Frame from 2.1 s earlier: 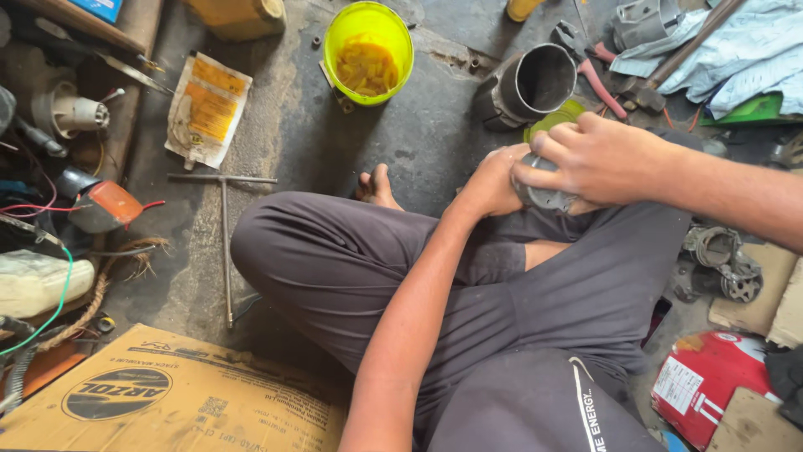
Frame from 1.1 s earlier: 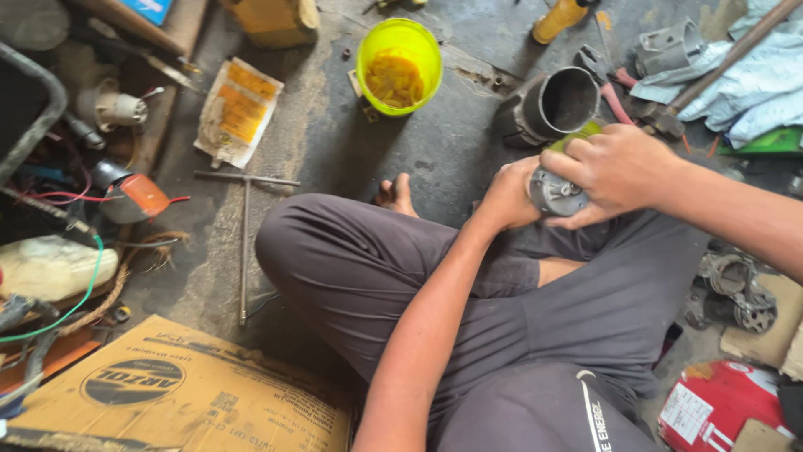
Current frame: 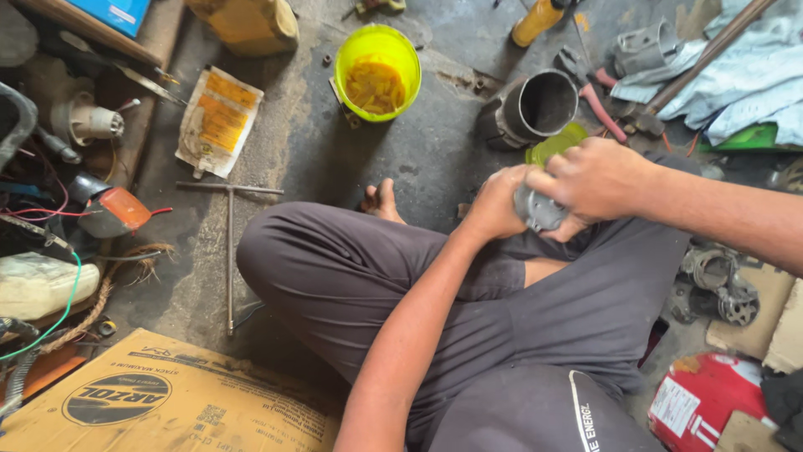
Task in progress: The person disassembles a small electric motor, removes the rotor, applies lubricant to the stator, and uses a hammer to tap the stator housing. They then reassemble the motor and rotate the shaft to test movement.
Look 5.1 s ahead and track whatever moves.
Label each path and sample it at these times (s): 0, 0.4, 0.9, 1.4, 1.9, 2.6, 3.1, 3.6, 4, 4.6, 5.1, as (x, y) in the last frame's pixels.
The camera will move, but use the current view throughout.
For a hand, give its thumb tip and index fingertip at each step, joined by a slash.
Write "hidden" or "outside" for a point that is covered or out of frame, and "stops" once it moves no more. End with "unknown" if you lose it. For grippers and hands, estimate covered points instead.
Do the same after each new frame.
small electric motor assembly with silver end cap: (538, 205) (537, 179) (545, 212) (547, 219) (550, 210) (550, 217) (541, 213) (542, 175) (531, 189) (534, 177) (553, 192)
left hand: (539, 209)/(541, 174) (537, 195)/(528, 154) (535, 213)/(544, 176) (529, 219)/(545, 196) (538, 212)/(556, 186) (534, 217)/(548, 189) (523, 218)/(538, 194) (542, 186)/(541, 149) (533, 202)/(535, 173) (537, 194)/(537, 156) (544, 196)/(554, 168)
right hand: (549, 241)/(532, 176) (525, 221)/(552, 143) (549, 237)/(537, 177) (562, 237)/(549, 187) (548, 239)/(561, 179) (564, 249)/(545, 186) (565, 239)/(540, 187) (525, 206)/(569, 153) (535, 223)/(531, 149) (541, 216)/(544, 118) (533, 207)/(578, 178)

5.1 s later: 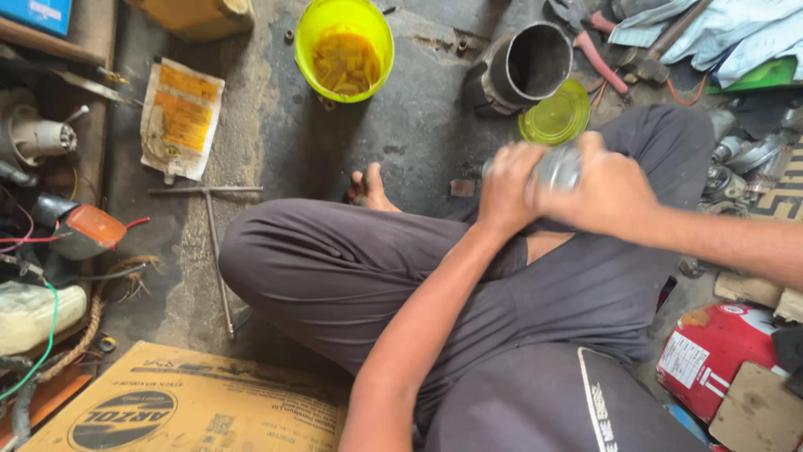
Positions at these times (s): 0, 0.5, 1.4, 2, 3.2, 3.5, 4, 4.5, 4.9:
small electric motor assembly with silver end cap: (550, 171) (541, 187) (555, 176) (550, 193) (546, 190) (552, 183) (555, 196) (566, 199) (563, 209)
left hand: (540, 176)/(549, 146) (547, 198)/(545, 159) (544, 181)/(551, 149) (546, 190)/(550, 165) (544, 196)/(546, 160) (538, 189)/(547, 160) (558, 198)/(556, 171) (557, 208)/(565, 176) (565, 220)/(569, 187)
right hand: (529, 190)/(576, 153) (528, 206)/(565, 150) (538, 173)/(566, 195) (563, 228)/(577, 158) (547, 229)/(569, 164) (534, 199)/(547, 202) (590, 219)/(542, 177) (561, 231)/(594, 169) (577, 246)/(570, 178)

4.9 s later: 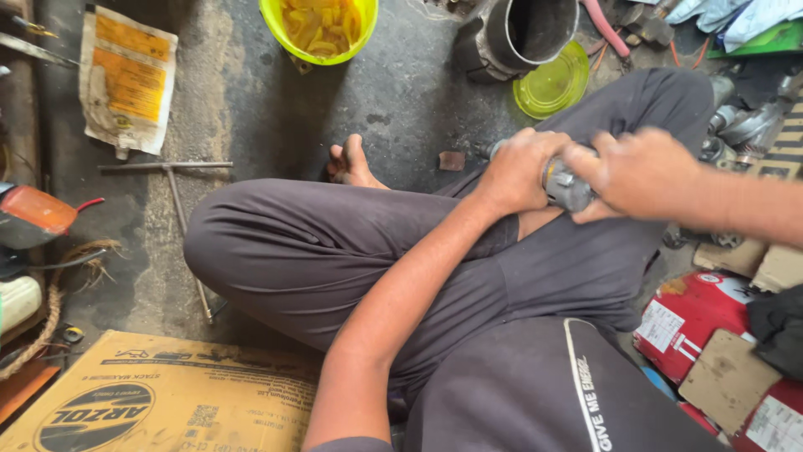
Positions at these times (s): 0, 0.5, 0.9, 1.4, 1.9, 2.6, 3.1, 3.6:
small electric motor assembly with silver end cap: (560, 178) (568, 180) (568, 174) (570, 173) (565, 172) (563, 176) (572, 172) (531, 137)
left hand: (561, 190)/(567, 155) (561, 189)/(568, 156) (562, 195)/(566, 158) (559, 189)/(565, 156) (555, 180)/(562, 151) (550, 186)/(562, 157) (566, 188)/(569, 147) (551, 178)/(513, 67)
right hand: (572, 217)/(569, 144) (570, 221)/(590, 149) (551, 201)/(593, 148) (553, 197)/(598, 148) (546, 193)/(580, 165) (560, 215)/(589, 145) (561, 206)/(584, 146) (665, 33)/(673, 6)

